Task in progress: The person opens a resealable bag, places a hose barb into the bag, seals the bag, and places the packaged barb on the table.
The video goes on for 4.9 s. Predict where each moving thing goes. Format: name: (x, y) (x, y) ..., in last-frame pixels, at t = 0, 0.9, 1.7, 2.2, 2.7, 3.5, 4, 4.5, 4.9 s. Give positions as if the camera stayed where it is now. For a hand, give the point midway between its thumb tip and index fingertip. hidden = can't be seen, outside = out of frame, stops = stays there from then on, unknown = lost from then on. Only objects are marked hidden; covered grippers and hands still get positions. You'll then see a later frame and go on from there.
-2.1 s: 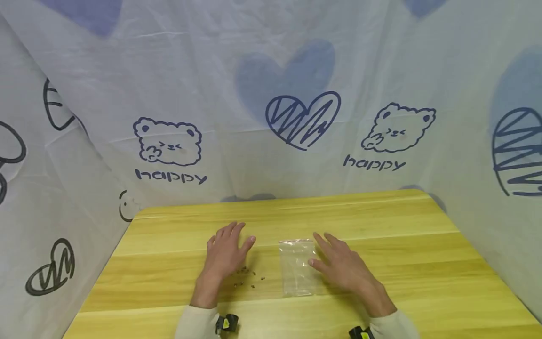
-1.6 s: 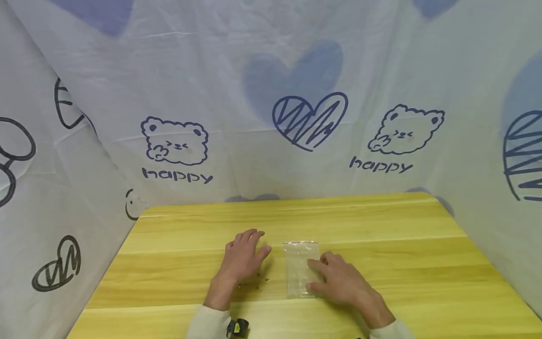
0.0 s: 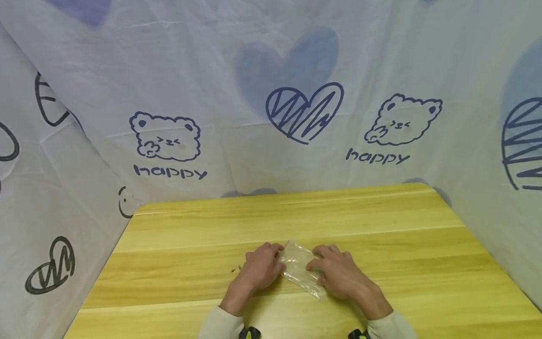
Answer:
clear resealable plastic bag: (302, 268) (298, 264) (300, 267) (304, 265) (306, 267) (307, 264) (305, 265) (301, 264) (298, 257)
left hand: (281, 250) (284, 248) (289, 255) (295, 261) (299, 261) (296, 257) (295, 259) (290, 258) (281, 254)
right hand: (308, 269) (308, 263) (304, 259) (300, 257) (300, 259) (299, 256) (301, 259) (302, 255) (307, 251)

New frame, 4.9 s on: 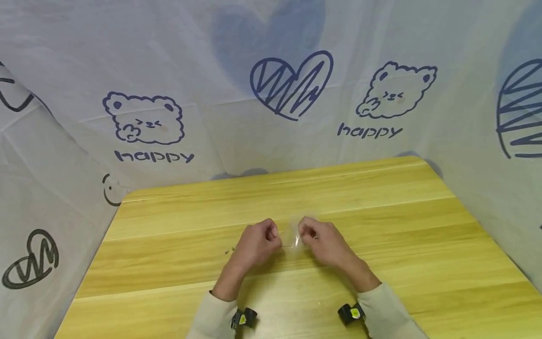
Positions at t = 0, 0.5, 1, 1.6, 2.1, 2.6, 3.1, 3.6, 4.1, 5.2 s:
left hand: (273, 236) (280, 237) (274, 236) (277, 238) (282, 241) (278, 235) (278, 235) (263, 226) (236, 238) (241, 240)
right hand: (299, 232) (292, 234) (294, 236) (293, 237) (288, 243) (280, 238) stops

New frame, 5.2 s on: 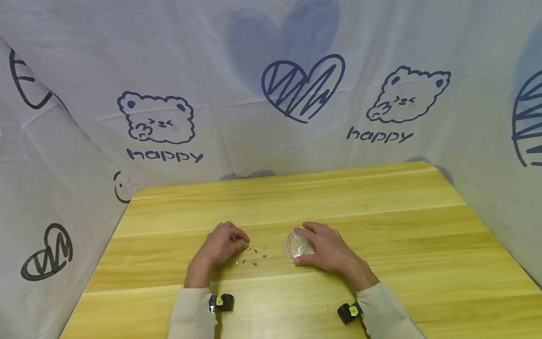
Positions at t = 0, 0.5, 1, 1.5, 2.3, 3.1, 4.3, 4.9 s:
small metal hose barb: (248, 245) (250, 241) (275, 234) (294, 242) hidden hidden hidden hidden
small metal hose barb: hidden hidden hidden (242, 236) hidden (242, 237) (249, 236) (283, 233)
left hand: (248, 240) (249, 238) (273, 231) (291, 238) (270, 226) (242, 232) (247, 230) (280, 230)

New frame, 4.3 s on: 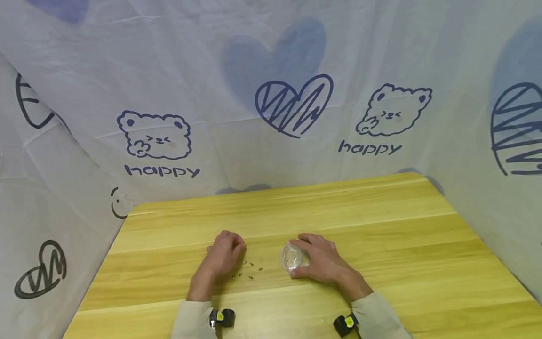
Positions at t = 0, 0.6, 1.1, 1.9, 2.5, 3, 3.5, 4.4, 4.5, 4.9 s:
small metal hose barb: (245, 247) (278, 244) (290, 253) hidden hidden hidden hidden hidden hidden hidden
small metal hose barb: (229, 265) (229, 265) (229, 265) (229, 265) (229, 265) (231, 262) (232, 258) (233, 254) (234, 254) (241, 246)
left hand: (243, 241) (276, 241) (287, 250) (250, 240) (231, 259) (232, 258) (231, 252) (234, 251) (233, 252) (241, 243)

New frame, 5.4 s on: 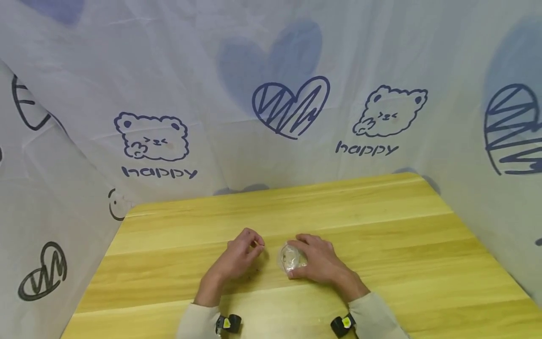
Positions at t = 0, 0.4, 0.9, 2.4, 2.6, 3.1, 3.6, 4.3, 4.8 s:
small metal hose barb: (263, 246) (285, 255) hidden hidden hidden hidden hidden hidden hidden
small metal hose barb: (232, 263) (232, 263) (232, 263) (232, 264) (233, 264) (247, 258) (265, 248) (287, 255) hidden
left hand: (262, 243) (282, 252) (282, 250) (233, 259) (233, 260) (245, 252) (263, 245) (285, 252) (273, 245)

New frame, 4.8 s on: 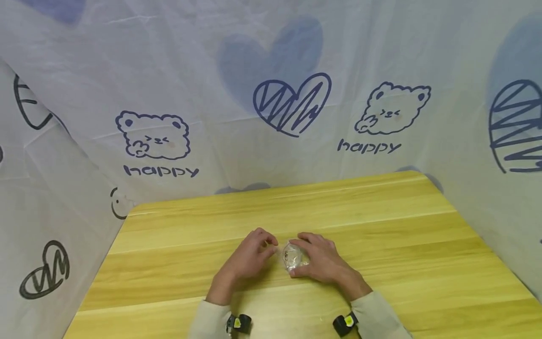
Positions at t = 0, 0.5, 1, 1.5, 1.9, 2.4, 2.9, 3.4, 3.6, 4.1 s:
small metal hose barb: hidden hidden hidden (247, 261) (246, 261) (248, 259) (253, 252) (273, 249) (280, 249) (290, 255)
left hand: (275, 243) (254, 243) (247, 254) (247, 255) (246, 255) (246, 255) (251, 249) (270, 245) (278, 246) (287, 250)

